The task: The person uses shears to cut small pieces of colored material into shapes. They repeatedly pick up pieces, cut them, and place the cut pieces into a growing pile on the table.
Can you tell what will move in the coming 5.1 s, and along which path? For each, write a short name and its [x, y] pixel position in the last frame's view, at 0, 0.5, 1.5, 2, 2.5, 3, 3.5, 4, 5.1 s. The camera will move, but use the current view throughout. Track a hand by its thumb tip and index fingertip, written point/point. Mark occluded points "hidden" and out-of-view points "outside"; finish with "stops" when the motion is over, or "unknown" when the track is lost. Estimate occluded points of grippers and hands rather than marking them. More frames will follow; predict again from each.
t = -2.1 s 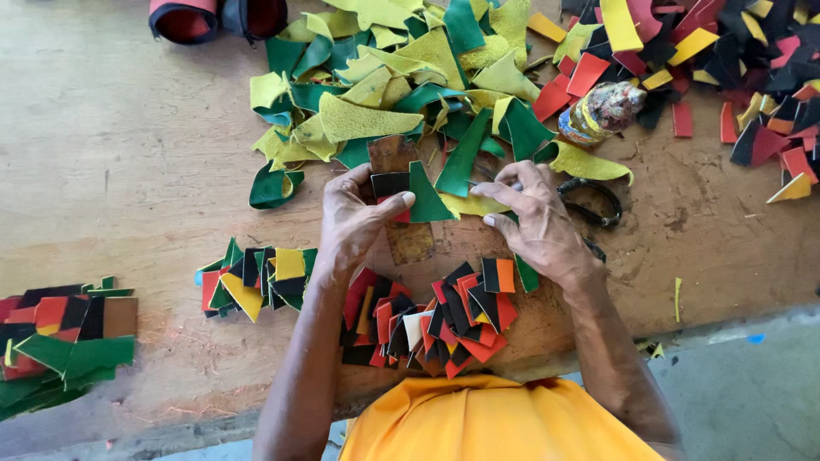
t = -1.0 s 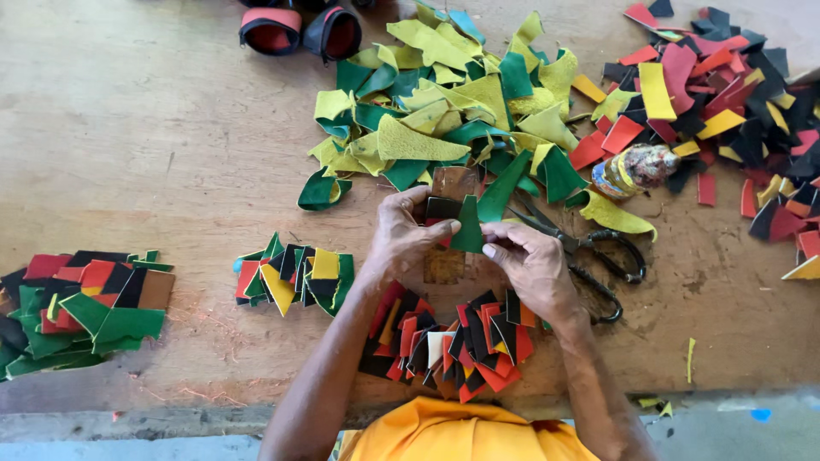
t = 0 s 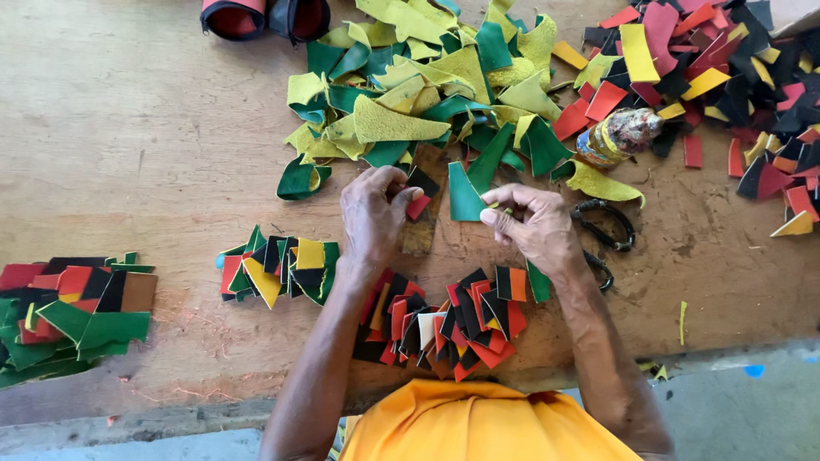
rusty rectangular template plate: [423, 199] [415, 201] [415, 201] [415, 201] [415, 201] [415, 201] [415, 201] [415, 201] [448, 180]
green, black and red leather patch: [451, 195] [418, 208] [317, 250] [309, 264] stops
black and red leather patch: hidden hidden hidden hidden hidden hidden hidden [477, 294] [458, 207]
black and orange leather patch: [511, 283] [511, 283] [511, 283] [511, 283] [497, 291] [483, 298] [501, 308] [515, 314] [515, 314]
bunch of red and black leather patches: [438, 323] [438, 323] [438, 323] [446, 318] [443, 310] [438, 309] [428, 309] stops
left hand: [419, 191]/[405, 182] [416, 190]/[408, 189] [330, 271]/[279, 226] [424, 324]/[386, 258] [460, 352]/[407, 273] [477, 314]/[445, 242] [467, 322]/[471, 286] [463, 300]/[460, 294] [440, 204]/[441, 181]
right hand: [483, 215]/[482, 201] [432, 191]/[426, 166] [334, 256]/[312, 231] [445, 274]/[426, 230] [456, 349]/[468, 275] [479, 321]/[484, 275] [509, 299]/[508, 287] [517, 289]/[505, 272] [472, 217]/[473, 204]

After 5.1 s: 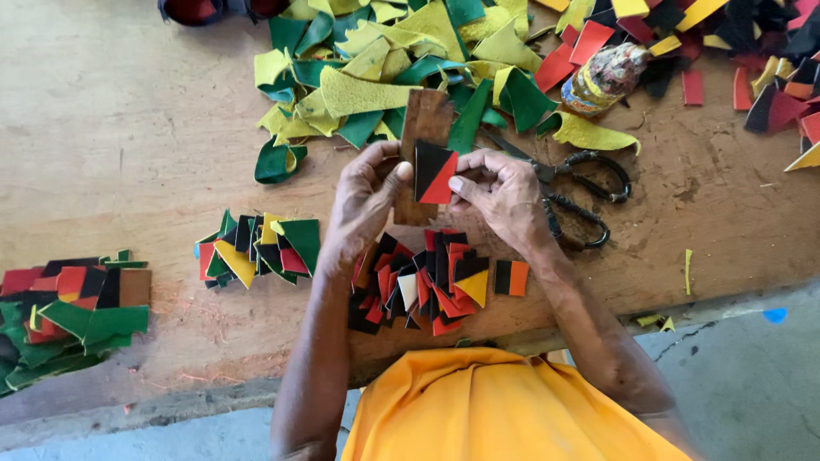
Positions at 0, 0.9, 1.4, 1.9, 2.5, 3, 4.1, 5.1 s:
rusty rectangular template plate: [423, 147] [423, 158] [429, 158] [427, 161] [425, 152] [420, 154] [420, 154] [418, 163]
black and red leather patch: [436, 173] [416, 166] [416, 164] [412, 163] [413, 156] [408, 156] [409, 158] [412, 167]
left hand: [416, 171]/[415, 148] [399, 158]/[400, 148] [415, 173]/[408, 148] [406, 164]/[402, 153] [404, 153]/[399, 151] [398, 154]/[393, 156] [398, 156]/[395, 154] [398, 158]/[399, 159]
right hand: [452, 183]/[452, 169] [427, 162]/[435, 142] [429, 160]/[440, 141] [439, 142]/[443, 142] [444, 139]/[441, 133] [445, 149]/[442, 140] [428, 165]/[435, 142] [426, 177]/[429, 148]

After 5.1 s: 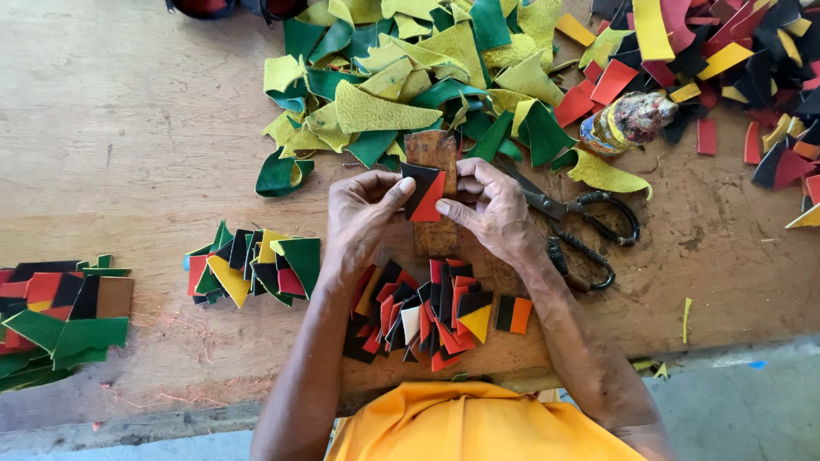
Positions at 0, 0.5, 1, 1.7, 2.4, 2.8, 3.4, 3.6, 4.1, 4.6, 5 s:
rusty rectangular template plate: [433, 193] [434, 195] [432, 193] [378, 161] [382, 167] [414, 169] [423, 167] [434, 163] [443, 169] [440, 172] [447, 186]
black and red leather patch: [424, 193] [424, 196] [414, 192] [358, 167] [364, 173] [384, 176] [383, 176] [390, 174] [397, 177] [396, 178] [408, 187]
large jagged green leather scrap with yellow back: hidden hidden hidden hidden hidden hidden [552, 78] [552, 78] [530, 85] [500, 131] [482, 146]
green leather scrap with curled yellow edge: [541, 132] [541, 132] [541, 132] [541, 132] [541, 132] [528, 130] [441, 177] [463, 177] [454, 194] stops
left hand: [410, 183]/[411, 182] [414, 185]/[413, 184] [418, 188]/[413, 177] [357, 159]/[349, 154] [363, 164]/[354, 155] [387, 170]/[377, 160] [387, 168]/[377, 158] [392, 167]/[383, 158] [401, 168]/[390, 162] [401, 170]/[392, 164] [413, 178]/[404, 167]
right hand: [439, 207]/[445, 176] [439, 212]/[445, 180] [541, 137]/[535, 130] [517, 156]/[531, 143] [474, 197]/[475, 183] [528, 149]/[547, 117] [452, 187]/[445, 160] [462, 182]/[467, 138] [523, 116]/[540, 100] [487, 169]/[487, 156] [472, 178]/[469, 160]

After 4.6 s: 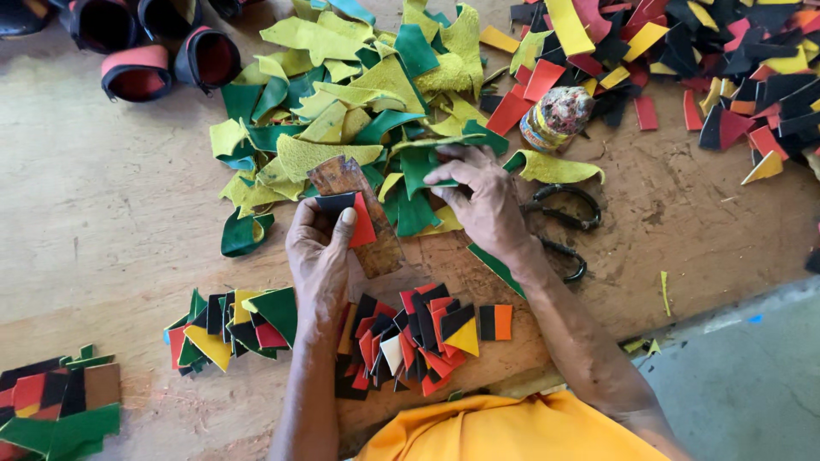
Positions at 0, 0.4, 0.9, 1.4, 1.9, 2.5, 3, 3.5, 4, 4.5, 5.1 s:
black-handled metal shears: [532, 211] [532, 211] [532, 211] [532, 211] [532, 211] [532, 211] [522, 224] [569, 255] [534, 251] [540, 237] [503, 236]
rusty rectangular template plate: [357, 216] [370, 226] [354, 235] [347, 245] [344, 261] [308, 391] stops
black and red leather patch: [347, 218] [359, 224] [351, 228] [347, 234] [339, 242] [341, 265] [343, 292] stops
large jagged green leather scrap with yellow back: [433, 156] [421, 172] [415, 177] [416, 176] [414, 185] [389, 208] [398, 223] [367, 207] [372, 185] [417, 203] [430, 236]
left hand: [351, 209]/[343, 204] [367, 213]/[357, 204] [359, 212]/[351, 206] [357, 213]/[347, 206] [346, 212]/[308, 191] [387, 247]/[361, 195] [390, 250]/[379, 193] [365, 240]/[344, 180] [369, 214]/[345, 154] [409, 229]/[381, 183] [430, 239]/[429, 223]
right hand: [434, 191]/[430, 179] [423, 202]/[416, 186] [433, 209]/[415, 165] [423, 212]/[424, 167] [429, 219]/[424, 169] [541, 257]/[544, 217] [567, 256]/[569, 212] [572, 282]/[587, 268] [538, 293]/[535, 287] [501, 281]/[517, 255] [454, 277]/[477, 254]

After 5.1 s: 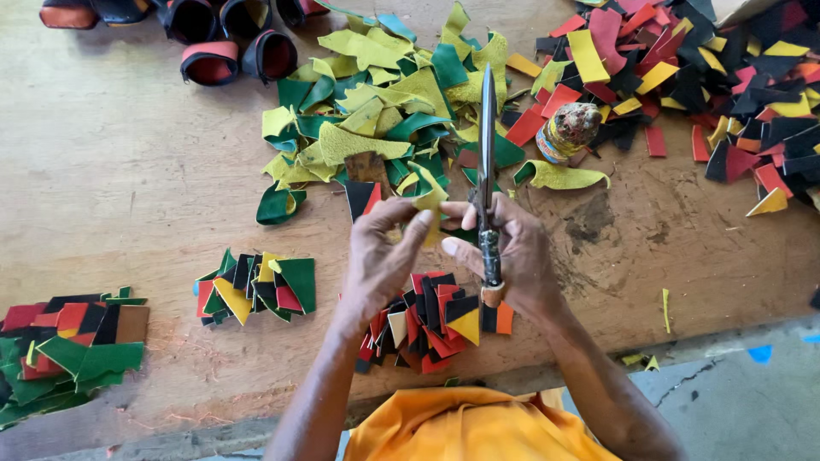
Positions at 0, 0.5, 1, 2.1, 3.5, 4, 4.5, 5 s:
black-handled metal shears: [486, 192] [474, 247] [452, 243] [444, 235] [443, 232] stops
large jagged green leather scrap with yellow back: [429, 201] [397, 154] [409, 132] [395, 140] [400, 151] stops
left hand: [430, 217]/[431, 209] [383, 180]/[375, 163] [404, 177]/[392, 141] [408, 186]/[389, 146] [413, 199]/[389, 146] stops
right hand: [448, 246]/[468, 226] [467, 305]/[470, 299] [444, 299]/[454, 283] [430, 281]/[439, 274] [436, 267]/[450, 273] [433, 269]/[446, 271] [430, 267]/[441, 272] [434, 262]/[447, 270]

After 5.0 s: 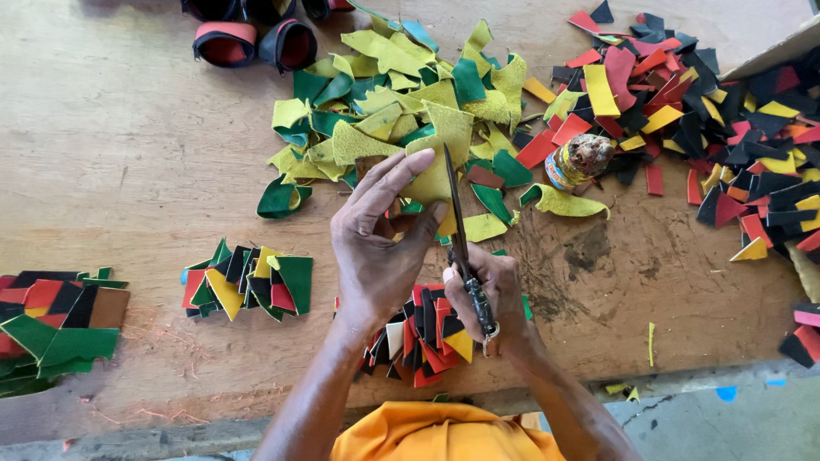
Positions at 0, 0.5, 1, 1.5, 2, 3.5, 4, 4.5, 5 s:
black-handled metal shears: [460, 237] [467, 232] [464, 233] [472, 214] [471, 228] [495, 226] [536, 235] [560, 177] [558, 174]
large jagged green leather scrap with yellow back: [438, 156] [449, 178] [442, 192] [448, 211] [429, 211] [416, 194] [464, 211] [487, 241] [470, 225]
left hand: [443, 210]/[428, 152] [453, 226]/[440, 165] [452, 229]/[444, 171] [454, 244]/[460, 189] [414, 247]/[448, 194] [418, 202]/[438, 176] [448, 227]/[473, 203] [475, 272]/[501, 226] [459, 259]/[460, 204]
right hand: [448, 271]/[459, 280] [450, 268]/[454, 268] [450, 260]/[459, 269] [460, 256]/[458, 245] [460, 279]/[470, 264] [495, 271]/[495, 276] [561, 294]/[528, 296] [510, 224]/[519, 222] [505, 220]/[514, 220]

